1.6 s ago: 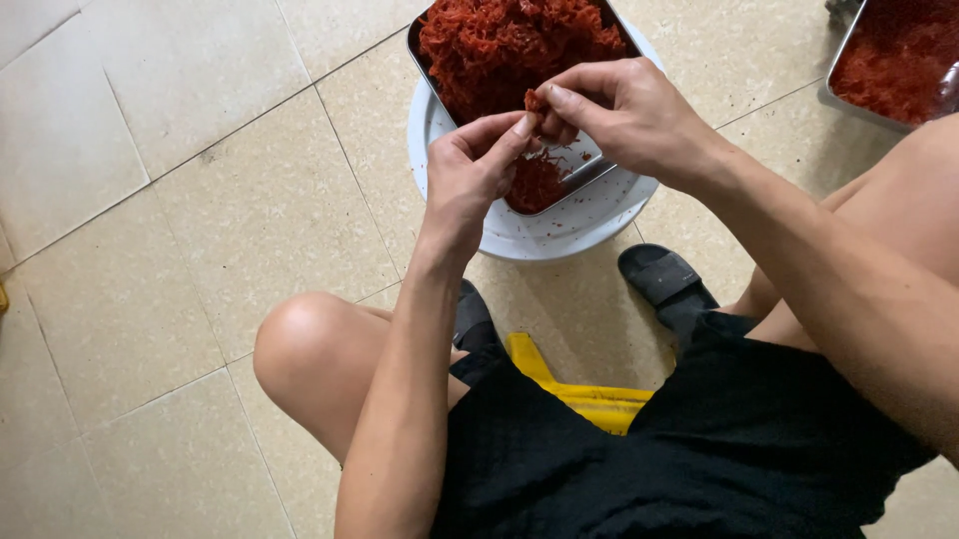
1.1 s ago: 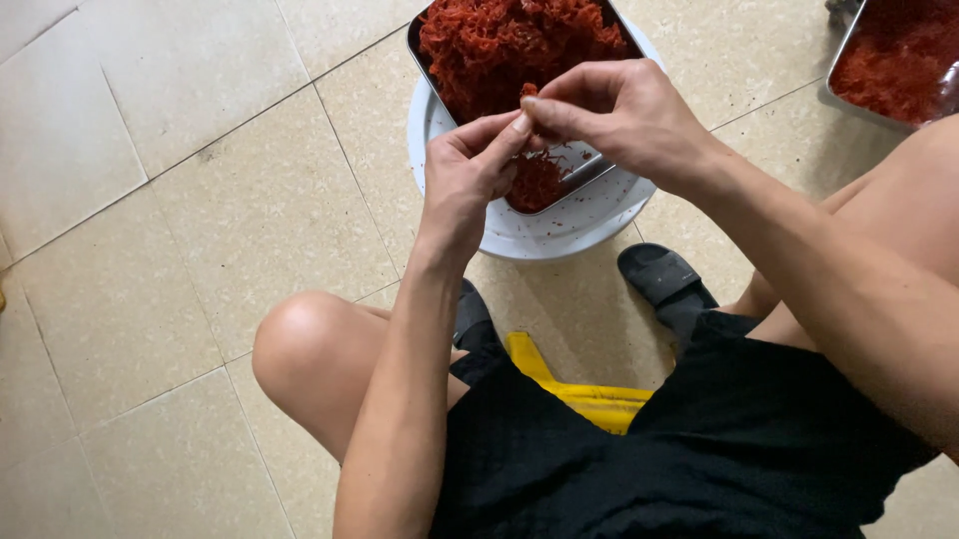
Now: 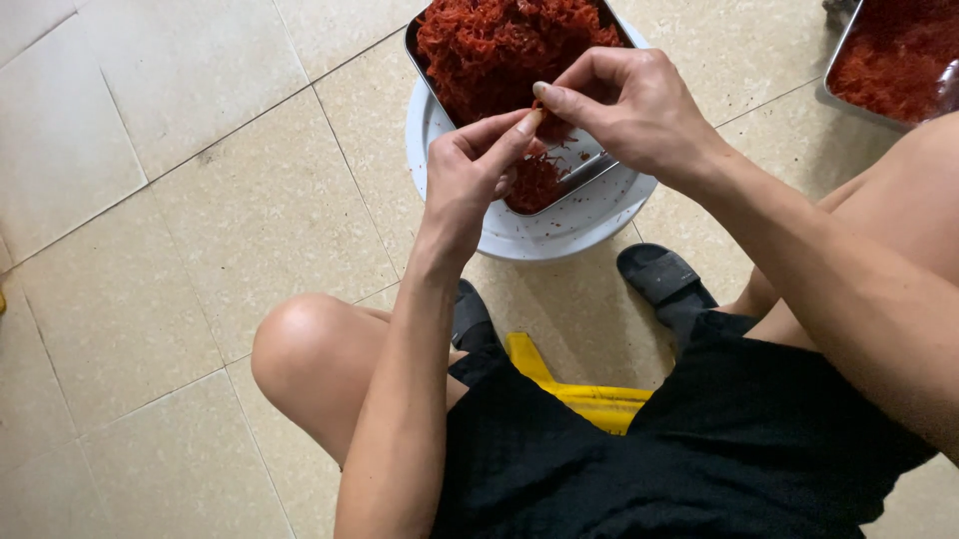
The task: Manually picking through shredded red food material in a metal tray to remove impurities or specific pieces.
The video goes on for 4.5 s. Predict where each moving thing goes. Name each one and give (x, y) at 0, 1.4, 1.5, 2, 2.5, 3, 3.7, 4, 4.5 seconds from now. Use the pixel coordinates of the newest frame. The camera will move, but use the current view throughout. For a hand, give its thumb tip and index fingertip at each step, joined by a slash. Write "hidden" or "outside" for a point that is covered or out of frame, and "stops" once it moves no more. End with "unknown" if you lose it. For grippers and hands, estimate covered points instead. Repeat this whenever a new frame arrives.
small clump of red shreds: (538, 109) (544, 114) (545, 114) (532, 106) (529, 105) (528, 106) (542, 150) (552, 155) (550, 138)
left hand: (530, 123)/(536, 112) (528, 131)/(525, 132) (524, 131)/(529, 122) (522, 124)/(528, 114) (525, 127)/(524, 119) (525, 123)/(524, 114) (535, 159)/(537, 160) (550, 165)/(550, 162) (541, 148)/(543, 148)
right hand: (548, 98)/(551, 100) (549, 106)/(552, 96) (548, 105)/(551, 97) (547, 94)/(540, 109) (551, 87)/(542, 101) (542, 103)/(528, 98) (559, 136)/(558, 124) (553, 139)/(554, 144) (560, 115)/(561, 129)

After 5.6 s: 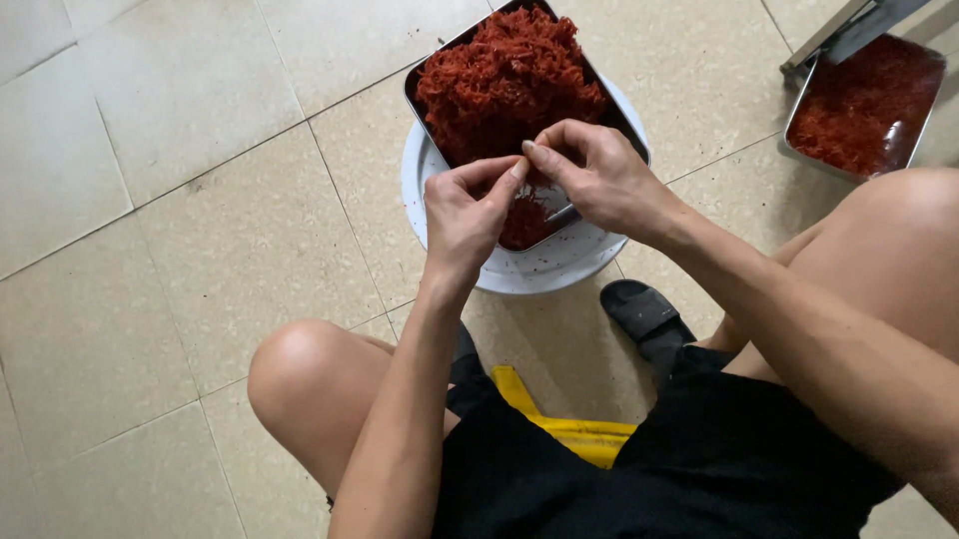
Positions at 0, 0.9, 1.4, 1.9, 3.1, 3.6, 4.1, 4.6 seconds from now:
small clump of red shreds: (527, 159) (530, 158) (528, 144) (528, 151) (520, 145) (505, 147) (537, 164) (538, 160)
left hand: (522, 166)/(525, 155) (523, 166)/(526, 154) (512, 156)/(519, 152) (511, 159)/(524, 154) (504, 165)/(505, 154) (493, 162)/(495, 157) (528, 168)/(533, 162) (528, 169)/(531, 162)
right hand: (531, 152)/(527, 166) (532, 147)/(533, 155) (544, 133)/(538, 137) (530, 144)/(531, 157) (544, 140)/(546, 139) (562, 130)/(564, 126) (536, 154)/(541, 149) (576, 102)/(566, 120)

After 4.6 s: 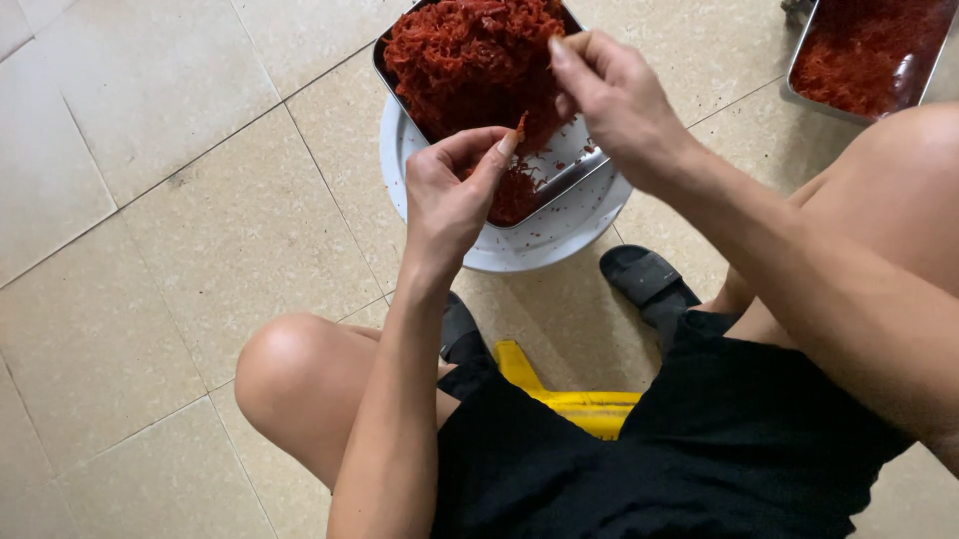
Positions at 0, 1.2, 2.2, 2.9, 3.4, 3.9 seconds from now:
small clump of red shreds: (520, 129) (505, 117) (502, 121) (495, 127) hidden hidden
left hand: (510, 140)/(513, 132) (504, 132)/(503, 121) (488, 126)/(493, 118) (484, 130)/(483, 125) (495, 162)/(494, 158) (453, 113)/(478, 131)
right hand: (556, 62)/(548, 84) (522, 130)/(524, 118) (520, 115)/(519, 113) (524, 119)/(523, 115) (535, 157)/(527, 142) (545, 189)/(506, 189)

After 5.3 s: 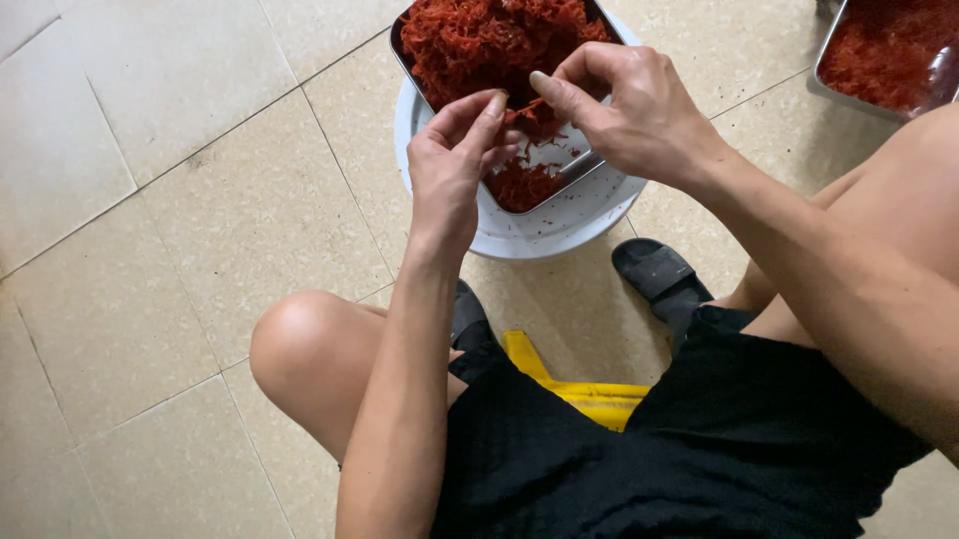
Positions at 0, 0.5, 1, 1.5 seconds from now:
left hand: (495, 106)/(500, 95) (542, 135)/(543, 105) (520, 126)/(531, 111) (522, 124)/(536, 115)

